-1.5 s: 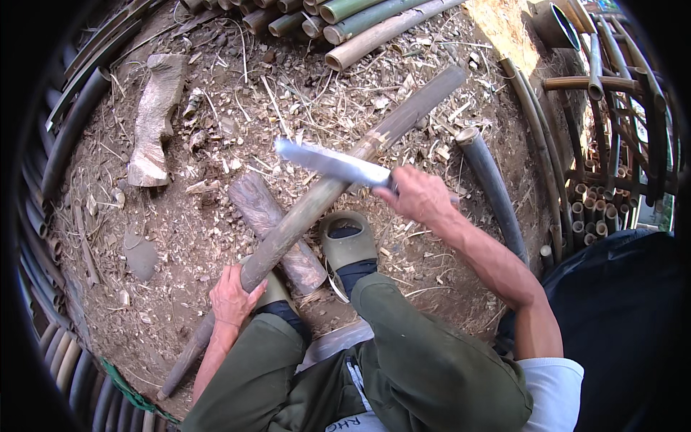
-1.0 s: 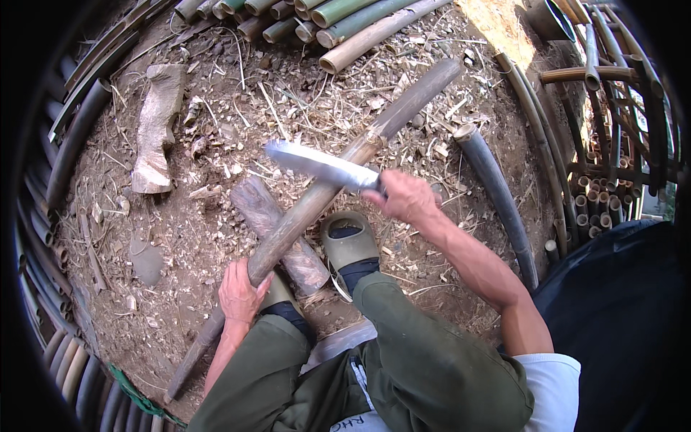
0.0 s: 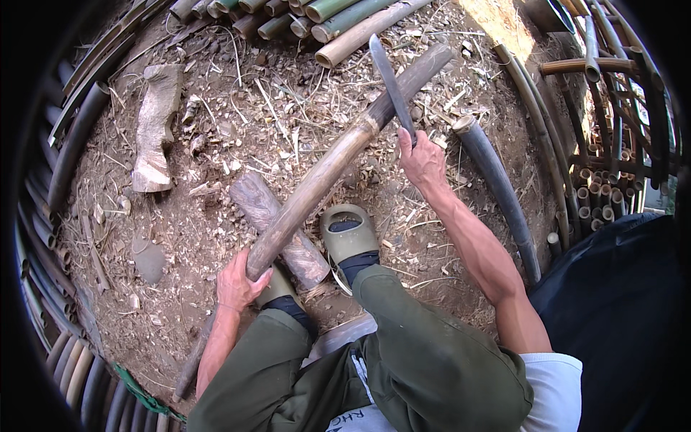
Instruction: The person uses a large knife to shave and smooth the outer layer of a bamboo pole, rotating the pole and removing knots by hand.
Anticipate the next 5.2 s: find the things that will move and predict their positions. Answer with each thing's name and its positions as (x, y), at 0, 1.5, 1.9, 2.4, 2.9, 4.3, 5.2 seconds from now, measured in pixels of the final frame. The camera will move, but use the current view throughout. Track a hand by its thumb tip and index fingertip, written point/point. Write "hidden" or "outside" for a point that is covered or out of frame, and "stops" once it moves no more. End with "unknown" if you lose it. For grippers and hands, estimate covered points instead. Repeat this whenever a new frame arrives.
large knife: (396, 95) (315, 186) (364, 141) (302, 203) (313, 204) (317, 173) (343, 130)
dark brown bamboo pole: (318, 181) (336, 159) (325, 184) (334, 167) (336, 159) (339, 152) (344, 153)
left hand: (268, 276)/(247, 255) (277, 281)/(256, 250) (270, 303)/(244, 283) (284, 279)/(259, 259) (285, 271)/(262, 258) (281, 271)/(264, 253) (279, 270)/(265, 255)
right hand: (387, 150)/(403, 161) (339, 205)/(359, 194) (377, 177)/(393, 174) (325, 223)/(347, 209) (340, 202)/(362, 195) (338, 196)/(360, 188) (355, 164)/(375, 170)

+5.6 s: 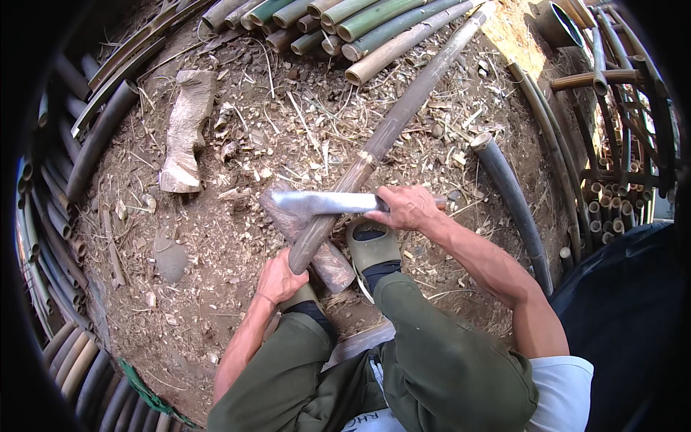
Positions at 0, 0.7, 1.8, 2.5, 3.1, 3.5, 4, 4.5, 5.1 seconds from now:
large knife: (345, 202) (386, 123) (392, 124) (350, 206) (347, 202) (368, 139) (348, 203) (363, 160) (403, 111)
right hand: (373, 194)/(393, 191) (383, 172)/(401, 179) (386, 170)/(404, 175) (376, 201)/(397, 196) (375, 199)/(397, 194) (379, 185)/(398, 187) (371, 209)/(391, 197) (384, 179)/(402, 181) (410, 141)/(426, 154)

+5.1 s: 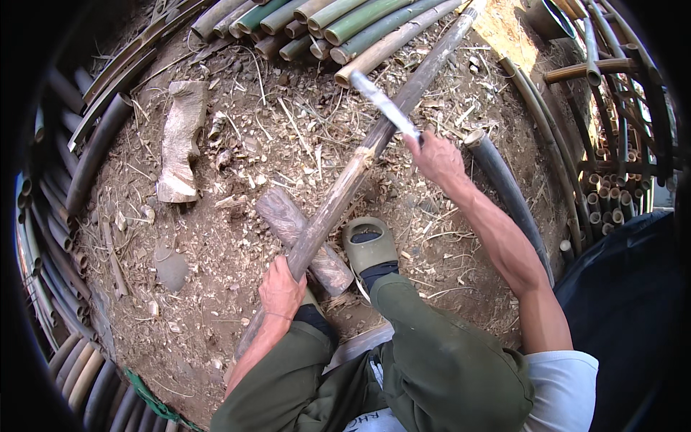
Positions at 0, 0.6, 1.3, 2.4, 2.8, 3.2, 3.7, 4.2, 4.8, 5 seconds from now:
large knife: (393, 112) (360, 155) (356, 162) (427, 157) (449, 154) (430, 168) (449, 233) (441, 237) (461, 221) (461, 221)
dark brown bamboo pole: (366, 151) (373, 145) (368, 146) (373, 128) (401, 122) (418, 110) (445, 73) (444, 27) outside outside
left hand: (304, 274)/(283, 257) (303, 275)/(289, 254) (303, 276)/(294, 259) (255, 335)/(239, 328) (303, 254)/(294, 223) (292, 278)/(276, 239) (362, 192)/(349, 176) (393, 136)/(380, 119) (283, 2)/outside (279, 9)/outside
right hand: (401, 142)/(418, 155) (371, 197)/(395, 190) (373, 195)/(392, 193) (426, 182)/(430, 192) (447, 184)/(444, 196) (425, 201)/(437, 193) (441, 266)/(455, 249) (433, 274)/(448, 256) (493, 216)/(511, 202) (520, 146)/(539, 131)

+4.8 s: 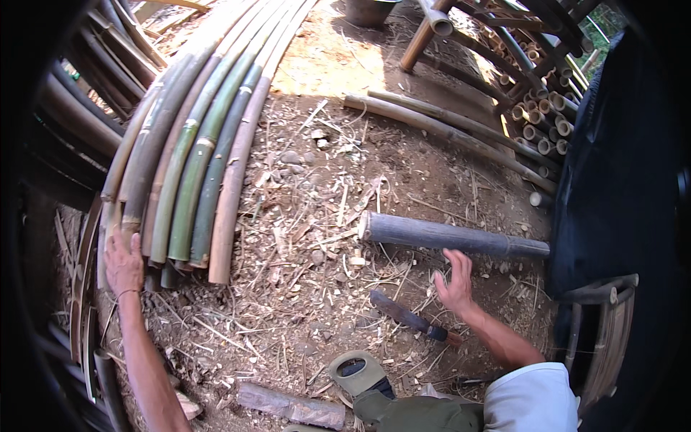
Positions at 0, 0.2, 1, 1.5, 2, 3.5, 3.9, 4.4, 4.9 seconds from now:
large knife: (410, 318) (410, 318) (410, 318) (410, 318) (410, 318) (410, 318) (410, 318) (410, 318) (407, 297)
tan bamboo pole: (453, 136) (453, 136) (442, 184) (413, 298) (331, 351) outside outside outside outside
left hand: (135, 235)/(116, 224) (138, 241)/(121, 234) (128, 244)/(108, 228) (174, 328)/(198, 307) unknown
right hand: (440, 274)/(449, 250) (426, 175)/(434, 144) (391, 183)/(393, 166) (337, 366)/(313, 301) (370, 338)/(361, 322) (362, 339)/(345, 341) (301, 412)/(276, 408) (430, 319)/(441, 298) (434, 327)/(439, 307)

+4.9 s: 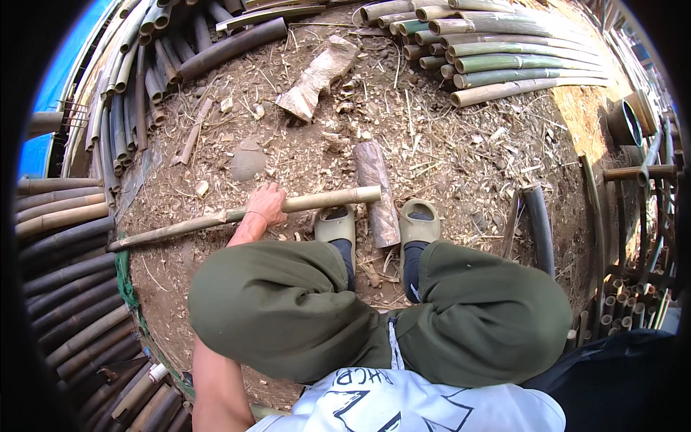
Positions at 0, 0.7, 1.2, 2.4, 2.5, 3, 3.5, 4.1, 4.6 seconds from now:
large knife: (510, 232) (367, 178) (373, 177) (364, 171) (373, 177) (362, 168) (370, 173) (359, 175) (372, 171)
tan bamboo pole: (248, 213) (265, 222) (274, 220) (276, 221) (277, 219) (275, 221) stops
left hand: (286, 216)/(283, 198) (313, 225)/(309, 215) (320, 224)/(312, 216) (319, 222)/(311, 216) (319, 221)/(313, 215) (309, 217)/(311, 210) (306, 227)/(305, 217) (308, 228)/(306, 224) (311, 227)/(309, 216)
right hand: (485, 279)/(498, 274) (391, 216)/(399, 203) (395, 217)/(402, 203) (387, 212)/(395, 201) stops

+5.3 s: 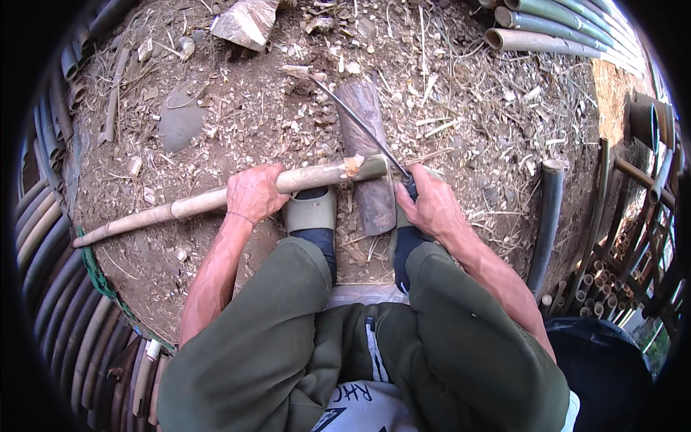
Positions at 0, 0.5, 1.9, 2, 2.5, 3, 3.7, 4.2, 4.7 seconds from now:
large knife: (369, 133) (356, 125) (373, 138) (364, 131) (362, 143) (371, 132) (357, 133) (373, 139) (375, 146)
left hand: (281, 194)/(277, 176) (275, 188)/(276, 174) (274, 196)/(274, 181) (274, 195)/(273, 181) (275, 191)/(274, 175) (267, 180)/(270, 167) (266, 193)/(266, 176) (267, 186)/(265, 173) (256, 181)/(261, 171)

